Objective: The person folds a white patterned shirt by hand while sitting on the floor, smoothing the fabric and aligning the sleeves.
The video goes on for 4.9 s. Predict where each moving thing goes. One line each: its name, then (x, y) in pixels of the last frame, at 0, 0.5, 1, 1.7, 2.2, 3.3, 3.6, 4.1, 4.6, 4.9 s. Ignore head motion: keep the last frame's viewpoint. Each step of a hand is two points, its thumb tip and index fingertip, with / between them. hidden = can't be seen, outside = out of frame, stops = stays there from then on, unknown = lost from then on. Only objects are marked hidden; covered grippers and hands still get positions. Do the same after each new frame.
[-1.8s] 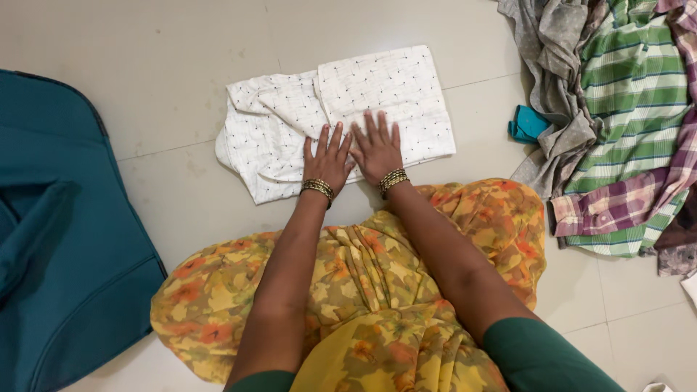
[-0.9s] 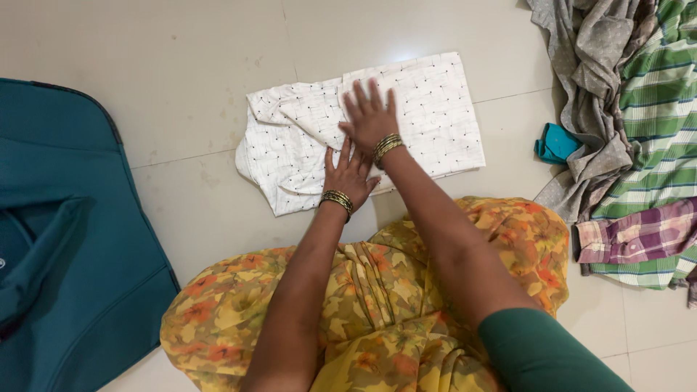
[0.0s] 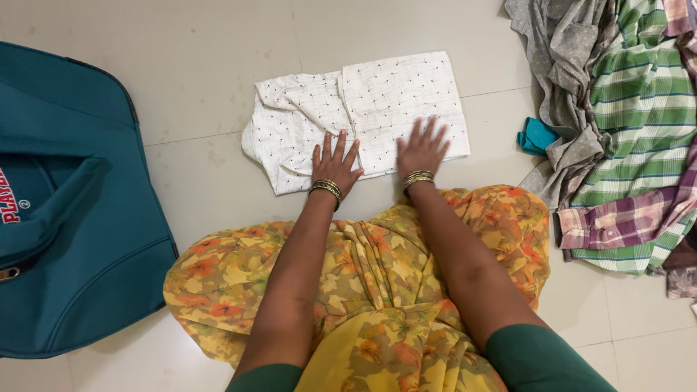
white patterned shirt: (356, 121) (356, 121) (356, 121) (356, 121) (356, 121) (349, 124) (314, 138) (330, 128) (340, 128) (345, 134)
left hand: (363, 170)/(357, 139) (367, 168)/(359, 143) (367, 167)/(361, 142) (365, 170)/(359, 143) (366, 170)/(361, 141) (254, 121)/(263, 118) (242, 132)/(271, 138) (303, 178)/(296, 176) (297, 156)/(273, 135) (313, 186)/(299, 170)
right hand: (398, 138)/(420, 118) (359, 138)/(361, 115) (400, 85)/(414, 62) (368, 143)/(378, 117) (379, 139)/(391, 114) (393, 106)/(399, 87) (295, 150)/(305, 125) (377, 166)/(370, 140) (355, 183)/(324, 163) (389, 178)/(364, 161)

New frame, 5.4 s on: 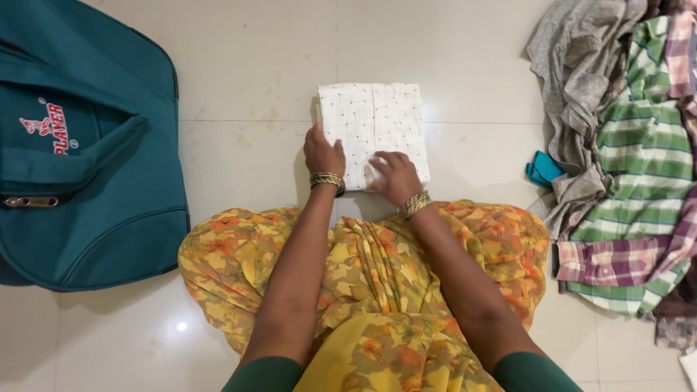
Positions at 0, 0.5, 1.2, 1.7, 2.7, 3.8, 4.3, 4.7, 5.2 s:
left hand: (338, 142)/(318, 125) (319, 119)/(318, 119) (340, 149)/(318, 153) (351, 180)/(322, 158) (381, 148)/(371, 124) (382, 146)/(382, 121) (350, 96)/(330, 79) (379, 145)/(369, 121) (363, 141)/(340, 122)
right hand: (370, 186)/(370, 161) (352, 161)/(345, 155) (415, 155)/(429, 153) (419, 147)/(431, 130) (375, 152)/(387, 131) (381, 152)/(389, 131) (379, 154)/(387, 133) (381, 151)/(387, 130) (380, 148)/(397, 129)

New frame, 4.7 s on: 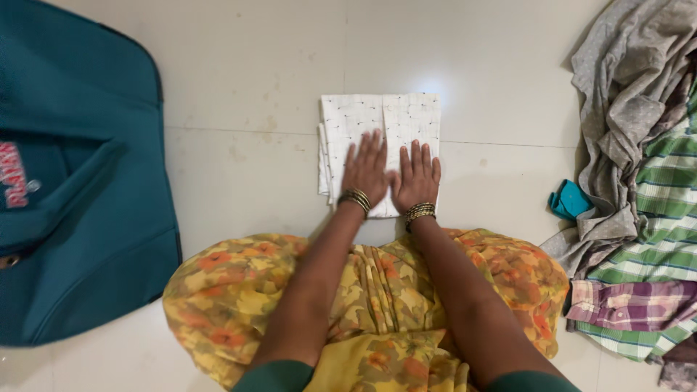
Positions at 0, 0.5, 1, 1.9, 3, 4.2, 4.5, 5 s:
white patterned shirt: (380, 154) (380, 154) (380, 154) (380, 154) (380, 154) (380, 154) (364, 164) (382, 169)
left hand: (394, 168)/(384, 136) (375, 160)/(349, 135) (379, 166)/(378, 134) (375, 170)/(360, 139) (378, 108)/(366, 78) (343, 159)/(321, 131) (338, 186)/(305, 162) (315, 176)/(314, 167)
right hand: (395, 173)/(404, 147) (393, 168)/(416, 146) (389, 110)/(405, 84) (402, 170)/(425, 147) (378, 161)/(394, 135) (358, 243)/(356, 201) (377, 219)/(355, 194) (402, 214)/(388, 198)

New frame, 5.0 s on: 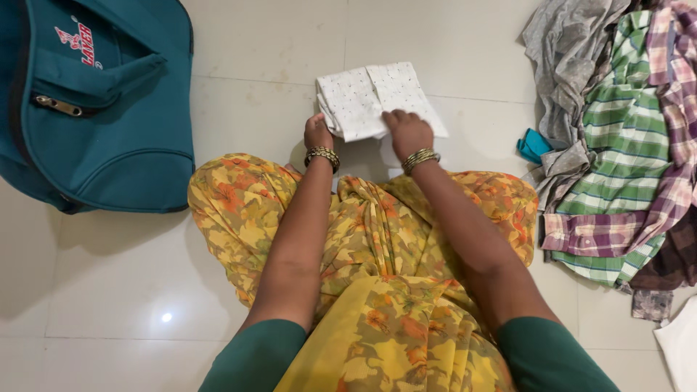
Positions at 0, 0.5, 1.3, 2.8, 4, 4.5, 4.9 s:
white patterned shirt: (379, 105) (408, 113) (373, 102) (374, 100) (375, 95) (378, 87) (378, 87)
left hand: (323, 120)/(321, 115) (374, 144)/(361, 130) (366, 114)/(359, 99) (330, 79)/(321, 81) (339, 86)/(326, 74) (374, 97)/(369, 91) (375, 123)/(368, 105)
right hand: (397, 128)/(385, 115) (417, 69)/(419, 52) (417, 115)/(417, 109) (421, 92)/(427, 86) (413, 96)/(424, 77) (397, 102)/(395, 96) (378, 125)/(376, 106)

